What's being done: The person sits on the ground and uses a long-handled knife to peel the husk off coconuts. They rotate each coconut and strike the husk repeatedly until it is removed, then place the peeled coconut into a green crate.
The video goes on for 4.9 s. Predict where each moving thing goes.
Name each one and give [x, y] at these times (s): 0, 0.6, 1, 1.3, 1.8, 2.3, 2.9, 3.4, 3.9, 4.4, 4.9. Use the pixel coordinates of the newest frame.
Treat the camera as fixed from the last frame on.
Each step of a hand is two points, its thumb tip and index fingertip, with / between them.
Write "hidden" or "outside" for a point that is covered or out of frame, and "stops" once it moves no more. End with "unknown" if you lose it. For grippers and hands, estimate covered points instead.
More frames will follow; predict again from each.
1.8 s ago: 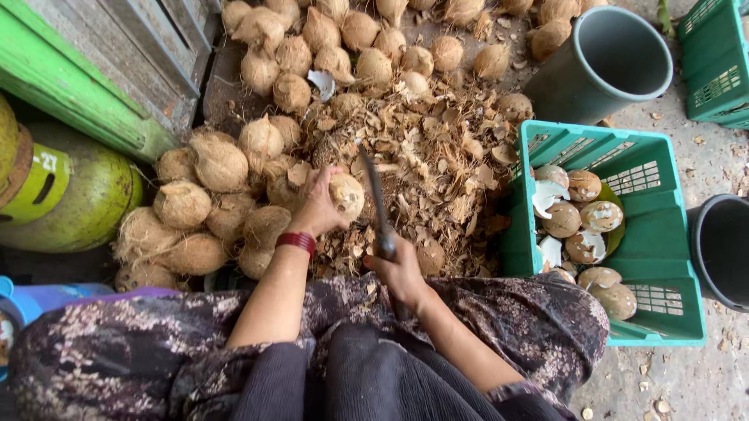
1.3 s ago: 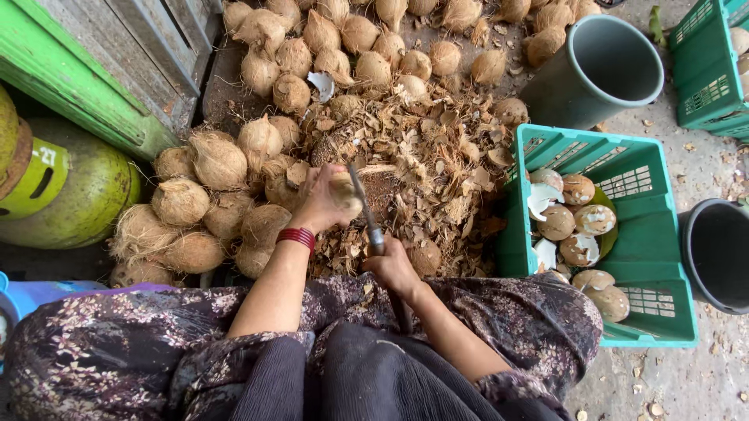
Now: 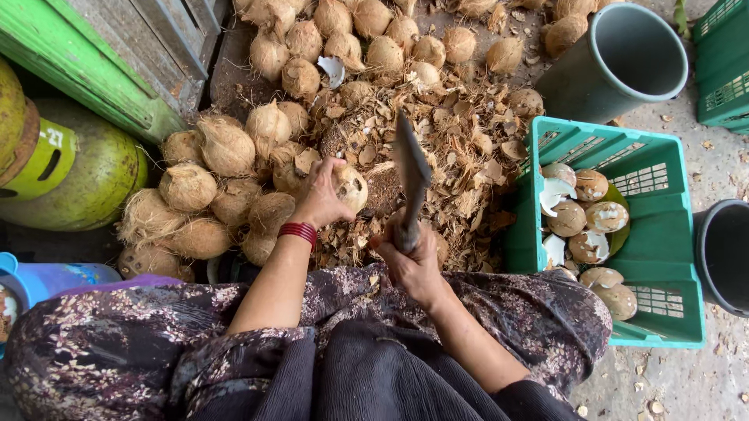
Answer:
long-handled knife: [410, 213] [377, 227] [383, 228] [378, 225] [379, 221] [383, 219] [386, 216] [387, 220] [379, 226] [376, 217] [378, 218]
right hand: [377, 248]/[391, 254] [374, 251]/[375, 247] [371, 256]/[381, 246] [374, 258]/[378, 252] [367, 257]/[373, 248] [373, 256]/[378, 248] [369, 248]/[376, 244] [369, 250]/[379, 239] [370, 261]/[375, 255] [361, 251]/[367, 245] [369, 251]/[373, 246]

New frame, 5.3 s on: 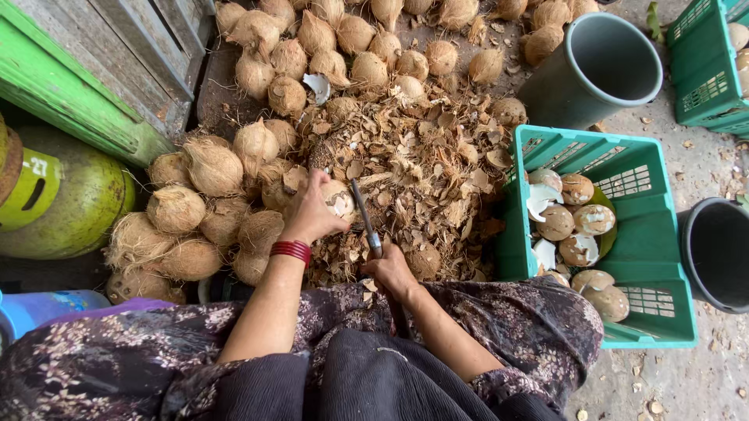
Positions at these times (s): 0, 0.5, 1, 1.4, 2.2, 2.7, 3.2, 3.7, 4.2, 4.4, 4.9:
long-handled knife: [371, 233] [375, 220] [380, 217] [376, 229] [362, 223] [378, 223] [379, 226] [359, 232] [374, 224] [363, 229] [367, 224]
right hand: [365, 266]/[370, 259] [369, 256]/[372, 248] [366, 251]/[374, 244] [363, 263]/[368, 258] [361, 256]/[359, 250] [372, 255]/[374, 249] [371, 262]/[376, 255] [360, 264]/[358, 254] [367, 253]/[373, 251] stops

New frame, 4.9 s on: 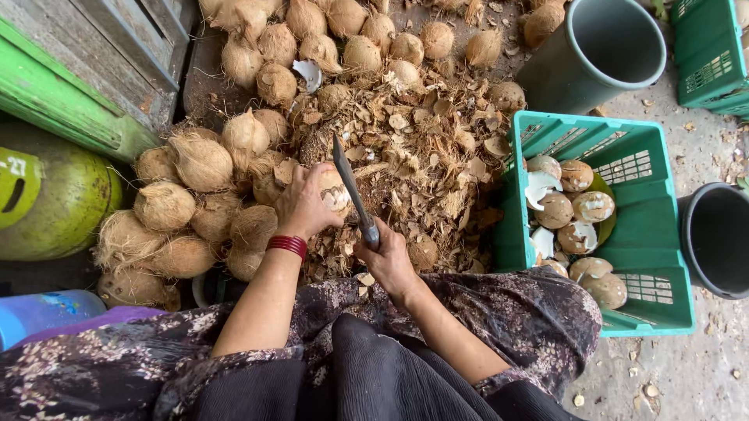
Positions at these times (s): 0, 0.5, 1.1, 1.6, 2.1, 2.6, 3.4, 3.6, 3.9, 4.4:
partly peeled coconut: [328, 193] [327, 195] [328, 200] [330, 198] [331, 203] [337, 198] [326, 202] [324, 209] [328, 204] [326, 194]
left hand: [341, 224]/[327, 166] [346, 226]/[327, 170] [342, 227]/[329, 176] [341, 223]/[327, 174] [348, 232]/[330, 174] [352, 226]/[339, 177] [341, 229]/[319, 179] [340, 228]/[320, 178] [342, 232]/[327, 181] [344, 223]/[325, 173]

